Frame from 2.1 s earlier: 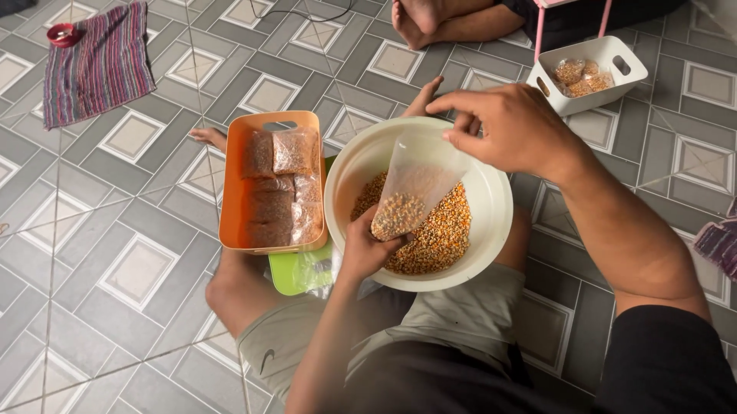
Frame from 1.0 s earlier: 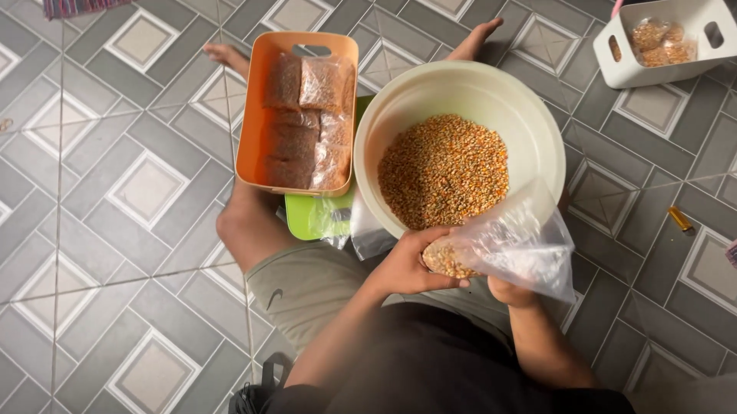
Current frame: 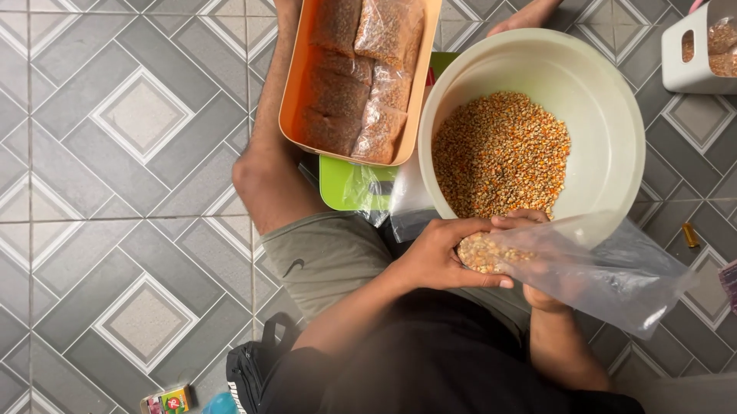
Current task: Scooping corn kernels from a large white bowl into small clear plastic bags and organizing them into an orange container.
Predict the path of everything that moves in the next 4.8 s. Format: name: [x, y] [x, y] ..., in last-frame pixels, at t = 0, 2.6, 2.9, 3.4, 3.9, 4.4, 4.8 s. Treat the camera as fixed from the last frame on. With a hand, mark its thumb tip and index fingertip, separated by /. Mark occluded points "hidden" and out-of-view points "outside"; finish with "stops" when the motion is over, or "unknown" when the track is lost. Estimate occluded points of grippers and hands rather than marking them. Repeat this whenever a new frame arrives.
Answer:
small clear plastic bag of corn kernels: [570, 267] [624, 286] [591, 301] [477, 296] [485, 295] [509, 291] [473, 283]
right hand: [504, 269]/[505, 245] [616, 293]/[599, 283] [596, 295]/[547, 273] [478, 300]/[485, 260] [519, 303]/[491, 285] [614, 309]/[569, 293] [663, 302]/[619, 277]

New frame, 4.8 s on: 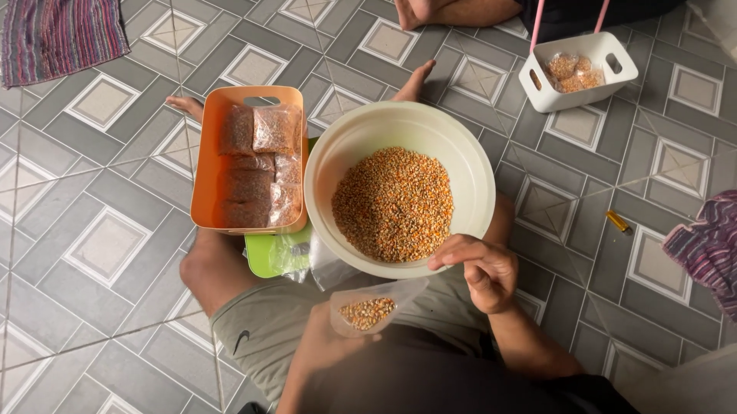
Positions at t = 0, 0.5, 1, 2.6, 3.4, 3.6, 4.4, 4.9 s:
small clear plastic bag of corn kernels: [371, 308] [354, 314] [371, 307] [389, 286] [364, 181] [363, 172] [363, 178] [381, 182]
left hand: [380, 338]/[375, 298] [375, 343]/[374, 306] [384, 340]/[371, 304] [371, 313]/[365, 271] [378, 234]/[364, 198] [374, 230]/[358, 194] [378, 232]/[363, 197] [384, 233]/[371, 198]
right hand: [470, 272]/[445, 264] [478, 291]/[453, 273] [485, 301]/[468, 275] [424, 314]/[353, 288] [435, 147]/[429, 128] [400, 256]/[390, 224] [434, 165]/[422, 159] [375, 152]/[362, 144]

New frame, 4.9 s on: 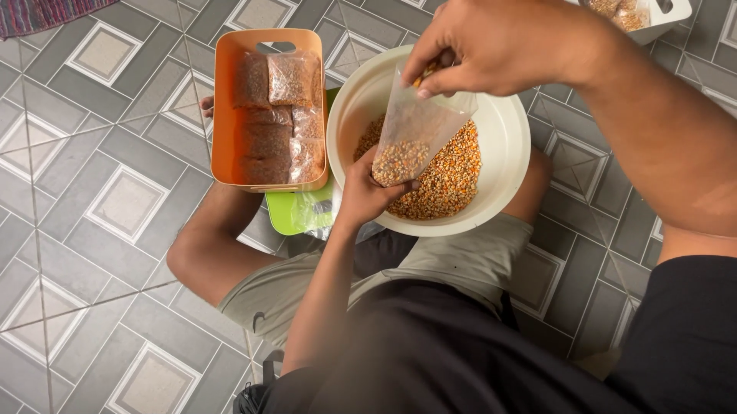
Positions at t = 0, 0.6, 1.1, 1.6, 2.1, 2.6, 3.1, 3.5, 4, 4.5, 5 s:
small clear plastic bag of corn kernels: [416, 129] [405, 134] [393, 116] [398, 119] [407, 124] [417, 131] [413, 133] [412, 137] [413, 132] [449, 150] [446, 132]
left hand: [418, 184]/[404, 148] [415, 185]/[400, 147] [408, 178]/[387, 144] [410, 180]/[389, 142] [417, 183]/[399, 149] [419, 184]/[404, 149] [418, 184]/[402, 151] [418, 184]/[402, 151] [417, 187]/[400, 154] [420, 204]/[411, 161] [420, 194]/[411, 153]
right hand: [420, 90]/[404, 82] [411, 120]/[390, 113] [456, 106]/[452, 82] [445, 196]/[439, 190] [477, 87]/[466, 79] [434, 85]/[414, 74] [421, 112]/[398, 110] [425, 110]/[398, 106] [440, 78]/[436, 50] [430, 173]/[431, 172] [457, 149]/[458, 136]

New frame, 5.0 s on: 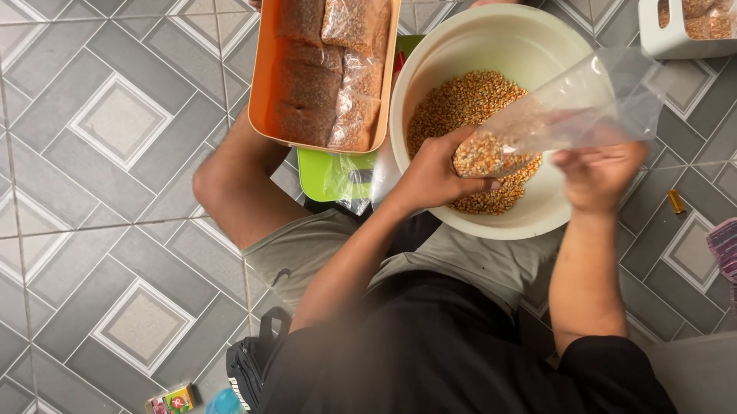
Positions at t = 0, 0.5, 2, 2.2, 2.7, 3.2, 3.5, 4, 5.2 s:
small clear plastic bag of corn kernels: [553, 121] [539, 119] [536, 99] [538, 105] [541, 109] [524, 117] stops
right hand: [561, 146]/[561, 129] [661, 78]/[689, 47] [544, 164]/[531, 154] [608, 120]/[604, 102] [660, 45]/[640, 20] [602, 89]/[579, 73] [604, 94]/[571, 73] [652, 72]/[633, 55] [692, 88]/[719, 36]

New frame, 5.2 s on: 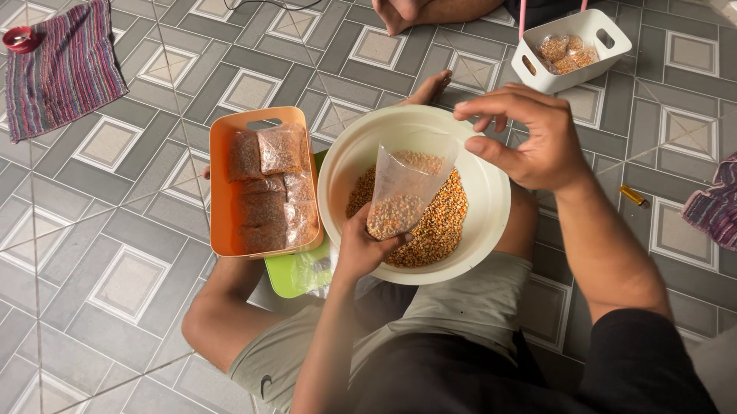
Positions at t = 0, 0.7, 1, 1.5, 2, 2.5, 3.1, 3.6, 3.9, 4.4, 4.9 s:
small clear plastic bag of corn kernels: [407, 187] [404, 187] [405, 186] [408, 185] [413, 183] [407, 191] [409, 194] [406, 205] [435, 208] [434, 189] [434, 191]
left hand: [413, 238]/[394, 204] [411, 235]/[392, 202] [411, 235]/[393, 201] [414, 236]/[395, 203] [412, 235]/[395, 202] [411, 237]/[394, 203] [412, 239]/[395, 206] [408, 251]/[397, 217] [412, 259]/[399, 222] [406, 252]/[396, 216] [411, 251]/[400, 213]
right hand: [460, 145]/[458, 113] [426, 262]/[424, 244] [428, 254]/[423, 254] [441, 206]/[438, 196] [461, 136]/[469, 122] [430, 158]/[418, 151] [441, 161]/[433, 158] [406, 241]/[406, 200] [420, 228]/[425, 209] [450, 202]/[458, 191] [504, 157]/[497, 151]

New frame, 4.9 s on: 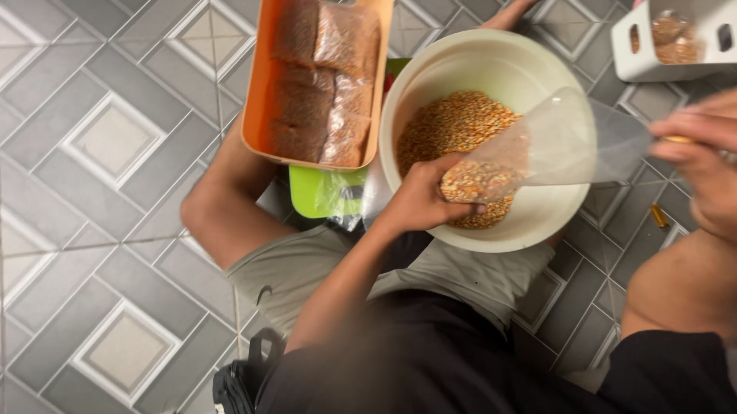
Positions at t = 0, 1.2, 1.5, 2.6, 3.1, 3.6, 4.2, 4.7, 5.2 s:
small clear plastic bag of corn kernels: [541, 152] [548, 171] [534, 141] [474, 342] [456, 322] [455, 322] [447, 298] [448, 295] [443, 293]
left hand: [483, 212]/[483, 163] [484, 216]/[492, 165] [489, 217]/[489, 166] [463, 330]/[468, 316] [443, 332]/[451, 321] [443, 322]/[452, 314] [424, 298]/[425, 302] [427, 295]/[413, 261] [425, 299]/[406, 262]
right hand: [668, 141]/[655, 130] [625, 178]/[575, 129] [613, 209]/[629, 88] [480, 323]/[470, 311] [492, 336]/[484, 324] [483, 325]/[473, 325] [475, 306]/[467, 320] [470, 286]/[456, 290] [459, 285]/[469, 289]

